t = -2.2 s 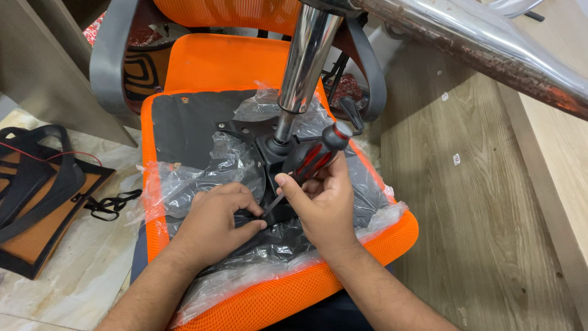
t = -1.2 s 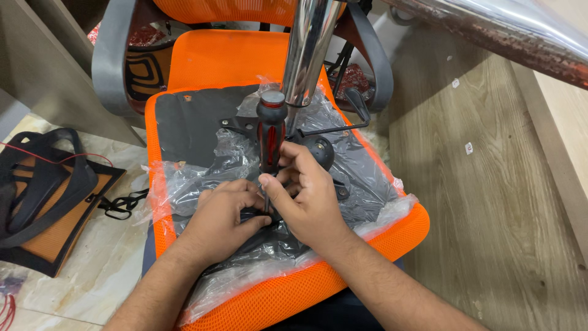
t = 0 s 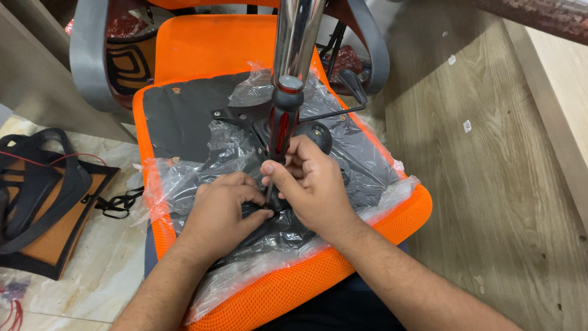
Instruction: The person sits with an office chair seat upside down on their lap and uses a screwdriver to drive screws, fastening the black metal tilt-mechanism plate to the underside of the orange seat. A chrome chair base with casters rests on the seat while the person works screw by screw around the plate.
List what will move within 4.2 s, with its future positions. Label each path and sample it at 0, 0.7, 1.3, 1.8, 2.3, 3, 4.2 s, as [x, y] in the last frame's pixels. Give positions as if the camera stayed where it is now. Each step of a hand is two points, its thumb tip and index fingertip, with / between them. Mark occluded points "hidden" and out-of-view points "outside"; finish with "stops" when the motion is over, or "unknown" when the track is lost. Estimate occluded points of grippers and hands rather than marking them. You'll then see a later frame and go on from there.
red and black screwdriver: [281, 131] [271, 132] [264, 135] [280, 127] [284, 128] [285, 126] [290, 131]
right hand: [267, 165]/[272, 159] [263, 167]/[274, 155] [265, 172]/[270, 158] [280, 159]/[272, 148] [278, 164]/[270, 145] [271, 161]/[280, 156] [268, 164]/[288, 152]

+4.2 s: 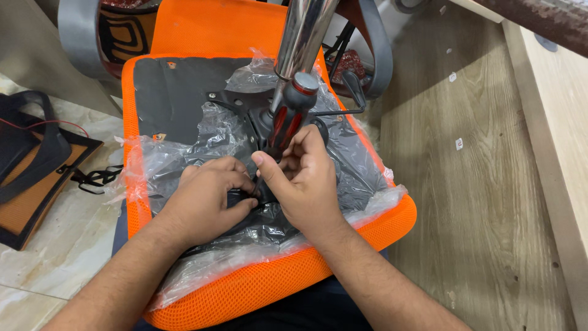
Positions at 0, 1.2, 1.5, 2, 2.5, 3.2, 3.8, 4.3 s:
red and black screwdriver: [287, 126] [292, 129] [282, 124] [284, 122] [284, 119] [260, 117] [274, 128] [291, 128]
right hand: [259, 157]/[281, 148] [260, 154]/[274, 132] [262, 154]/[273, 147] [265, 156]/[271, 143] [265, 155]/[265, 141] [258, 161]/[256, 138] [262, 161]/[266, 143] [272, 157]/[271, 131]

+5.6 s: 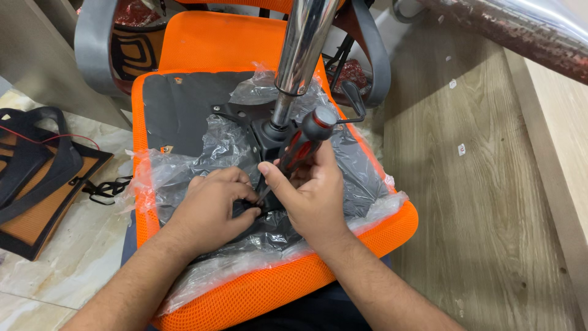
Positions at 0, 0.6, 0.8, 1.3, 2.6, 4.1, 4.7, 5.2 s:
red and black screwdriver: [300, 150] [294, 141] [289, 138] [290, 145] stops
right hand: [266, 169]/[288, 143] [279, 167]/[279, 131] [264, 167]/[277, 146] [263, 169]/[281, 146] [261, 171]/[289, 146] [256, 173]/[280, 162] [257, 172]/[273, 145] [256, 171]/[274, 155]

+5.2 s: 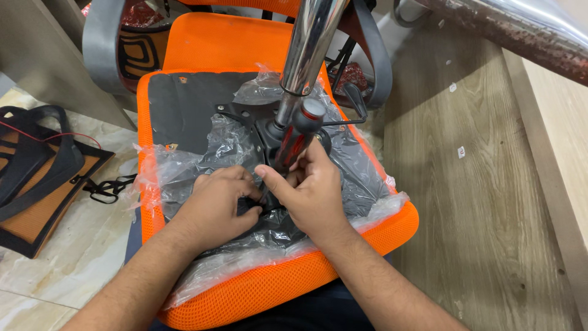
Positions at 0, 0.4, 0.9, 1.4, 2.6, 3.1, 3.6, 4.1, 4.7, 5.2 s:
red and black screwdriver: [294, 144] [284, 139] [286, 134] [289, 135] [297, 143] [291, 137] [290, 142] [282, 136] [285, 139] [293, 142]
right hand: [262, 170]/[280, 154] [273, 170]/[271, 149] [276, 161]/[271, 139] [266, 162]/[271, 145] [265, 165]/[285, 147] [263, 158]/[281, 135] [272, 169]/[273, 143] [266, 164]/[267, 128] [270, 166]/[267, 130] [268, 168]/[280, 133]

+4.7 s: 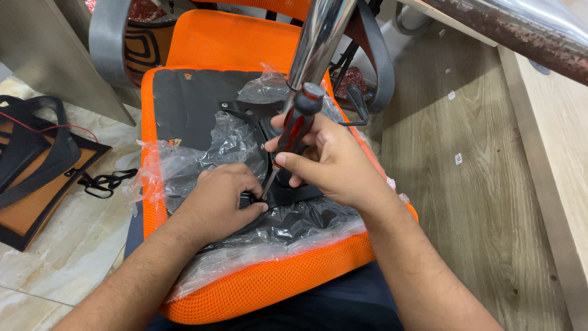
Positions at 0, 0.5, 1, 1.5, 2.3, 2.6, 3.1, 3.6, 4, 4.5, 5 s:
red and black screwdriver: [293, 132] [300, 136] [301, 136] [296, 136] [306, 136] [303, 141] [306, 141] [302, 140] [292, 139] [295, 137] [301, 140]
right hand: [278, 157]/[276, 123] [275, 160]/[287, 127] [271, 154]/[292, 132] [276, 161]/[277, 140] [285, 149]/[304, 128] [291, 161]/[289, 124] [281, 155]/[294, 132] [275, 152]/[297, 134] [278, 167]/[284, 145] [278, 161]/[279, 130] [285, 163]/[284, 133]

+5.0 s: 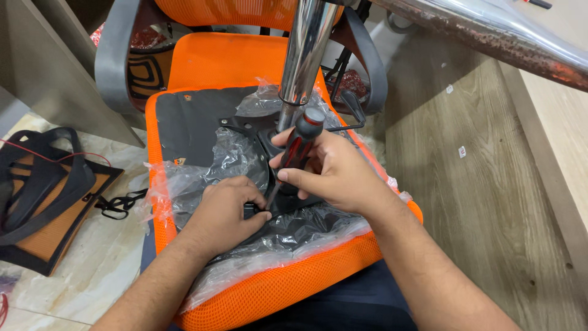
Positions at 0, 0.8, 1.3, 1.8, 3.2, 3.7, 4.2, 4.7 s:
red and black screwdriver: [296, 152] [287, 149] [290, 149] [288, 150] [268, 142] [288, 153] [291, 153] [292, 148]
right hand: [282, 175]/[280, 146] [277, 175]/[285, 153] [267, 169]/[287, 147] [277, 181]/[286, 163] [271, 165]/[269, 149] [269, 176]/[291, 158] [267, 175]/[284, 160] [270, 159]/[287, 139]

